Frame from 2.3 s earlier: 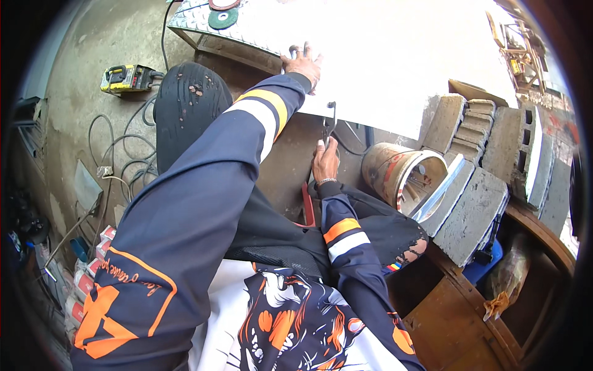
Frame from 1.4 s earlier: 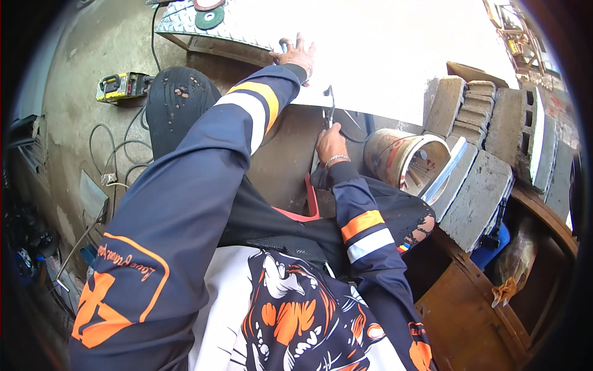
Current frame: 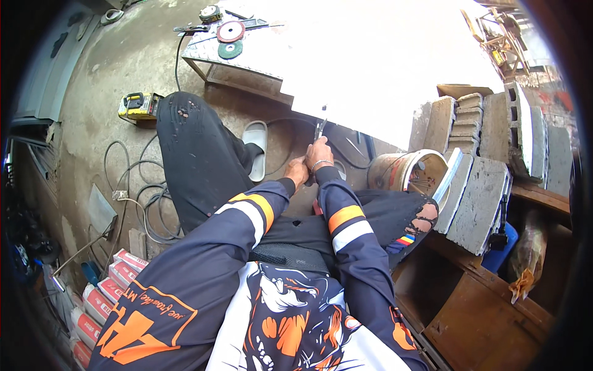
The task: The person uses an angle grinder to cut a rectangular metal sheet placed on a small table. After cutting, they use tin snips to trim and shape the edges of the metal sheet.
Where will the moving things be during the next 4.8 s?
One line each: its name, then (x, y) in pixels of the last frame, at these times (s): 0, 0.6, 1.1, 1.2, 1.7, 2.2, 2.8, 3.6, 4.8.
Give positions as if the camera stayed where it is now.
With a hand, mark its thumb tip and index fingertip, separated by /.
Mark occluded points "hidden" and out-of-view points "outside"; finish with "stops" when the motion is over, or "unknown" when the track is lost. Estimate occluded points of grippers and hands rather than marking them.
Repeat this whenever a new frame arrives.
metal locking C-clamp pliers: (320, 132) (323, 132) (331, 138) (329, 138) (331, 136) (333, 136) (334, 135) (320, 130) (331, 135)
left hand: (308, 160)/(310, 157) (308, 158)/(312, 160) (324, 94)/(323, 78) (319, 95)/(319, 76) (325, 102)/(324, 71) (327, 105)/(326, 71) (329, 104)/(329, 73) (311, 159)/(319, 159) (317, 140)/(323, 154)
right hand: (311, 144)/(321, 143) (316, 143)/(321, 147) (321, 148)/(324, 153) (318, 146)/(323, 155) (326, 145)/(331, 149) (327, 147)/(335, 148) (327, 149)/(337, 147) (309, 144)/(322, 141) (324, 145)/(329, 142)

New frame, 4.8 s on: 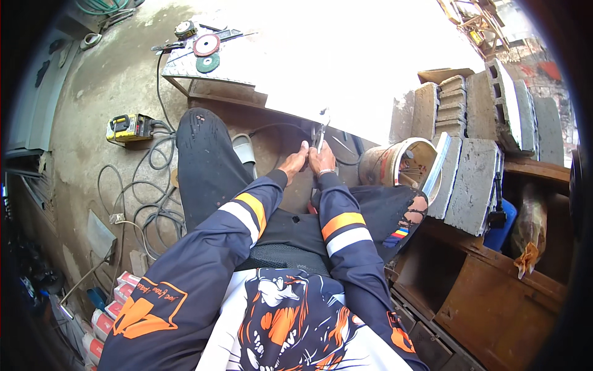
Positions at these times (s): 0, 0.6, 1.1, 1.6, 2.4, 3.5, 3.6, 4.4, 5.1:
left hand: (305, 143)/(313, 157) (309, 125)/(298, 119) (307, 110)/(304, 76) (313, 114)/(305, 73) (310, 110)/(305, 81) (304, 167)/(306, 170) (301, 164)/(303, 168) (314, 163)/(310, 176) (320, 109)/(324, 81)
right hand: (313, 147)/(317, 144) (310, 149)/(317, 156) (318, 152)/(321, 153) (318, 151)/(324, 154) (316, 156)/(325, 154) (305, 145)/(317, 145) (303, 141)/(315, 140) (313, 147)/(319, 152) (319, 147)/(324, 150)

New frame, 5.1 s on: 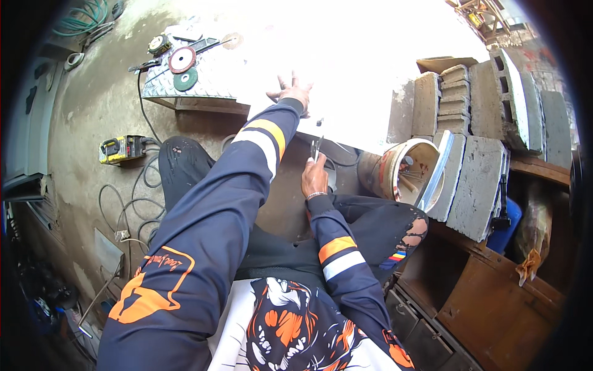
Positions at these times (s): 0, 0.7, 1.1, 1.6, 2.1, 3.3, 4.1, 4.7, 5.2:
metal locking C-clamp pliers: (315, 149) (322, 143) (319, 146) (305, 142) (317, 150) (312, 144) (310, 146) (311, 144) (318, 154)
left hand: (310, 114)/(313, 82) (308, 117)/(315, 79) (312, 114)/(307, 86) (295, 164)/(307, 169) (317, 180)/(320, 177) (311, 178)/(314, 178) (308, 183)/(304, 183) (302, 175)/(303, 183) (298, 177)/(291, 173)
right hand: (311, 157)/(317, 159) (316, 161)/(328, 159) (312, 161)/(323, 155) (299, 156)/(309, 150) (310, 166)/(323, 160) unknown

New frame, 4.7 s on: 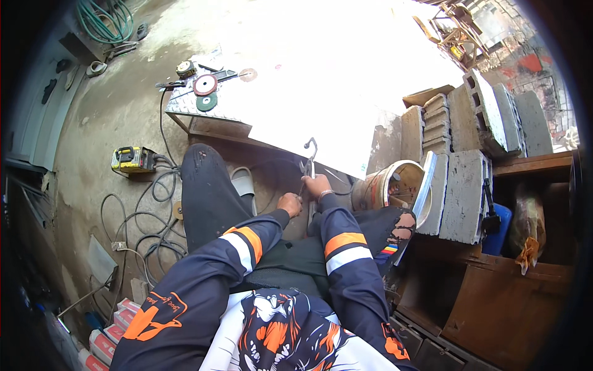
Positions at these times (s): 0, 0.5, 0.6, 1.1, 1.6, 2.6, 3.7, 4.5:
metal locking C-clamp pliers: (309, 168) (315, 176) (315, 177) (316, 179) (331, 180) (333, 176) (319, 181) (340, 176)
left hand: (300, 198)/(301, 205) (297, 196)/(291, 194) (293, 171)/(290, 168) (298, 141)/(302, 118) (304, 154)/(306, 127) (305, 150)/(302, 143) (303, 148)/(307, 118) (310, 139)/(313, 114)
right hand: (302, 177)/(308, 182) (308, 188)/(306, 188) (308, 191)/(307, 189) (307, 193)/(308, 190) (325, 193)/(325, 187) (325, 188)/(327, 190) (314, 183)/(318, 190) (331, 192)/(337, 188)

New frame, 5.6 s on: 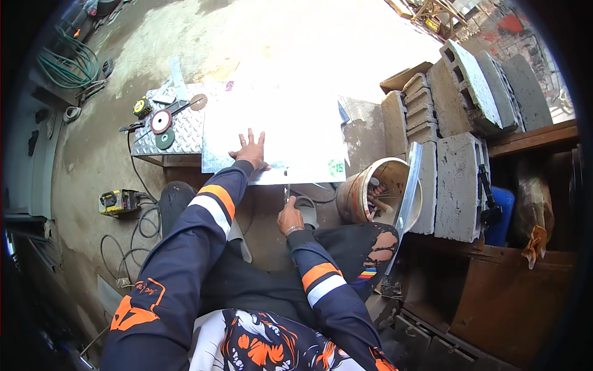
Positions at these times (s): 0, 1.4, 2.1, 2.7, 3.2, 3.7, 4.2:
metal locking C-clamp pliers: (286, 193) (294, 193) (297, 192) (298, 196) (296, 196) (295, 196) (300, 189)
left hand: (268, 169)/(263, 133) (292, 221)/(292, 218) (286, 218)/(289, 214) (288, 218)/(282, 214) (280, 159)/(278, 129) (283, 165)/(279, 127) (283, 166)/(280, 128)
right hand: (282, 211)/(293, 201) (284, 209)/(299, 206) (290, 203)/(295, 204) (289, 208)/(293, 209) (290, 204)/(299, 208) (293, 206)/(301, 203) (299, 203)/(308, 203)

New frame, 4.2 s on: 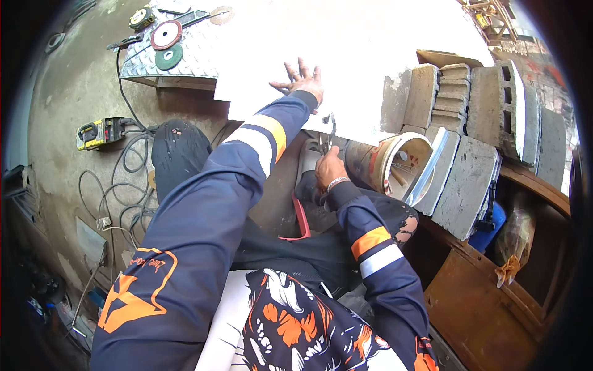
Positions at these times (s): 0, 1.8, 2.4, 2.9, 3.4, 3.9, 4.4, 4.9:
left hand: (313, 110)/(317, 67) (298, 167)/(302, 174) (311, 171)/(311, 180) (316, 123)/(312, 110) (319, 111)/(315, 66) (322, 110)/(317, 64) (323, 112)/(316, 74) (319, 170)/(327, 176)
right hand: (323, 157)/(331, 158) (308, 147)/(319, 147) (319, 156)/(318, 154) (319, 153)/(324, 157) (323, 160)/(332, 153) (329, 159)/(338, 157) (324, 162)/(334, 158) (321, 156)/(329, 156)

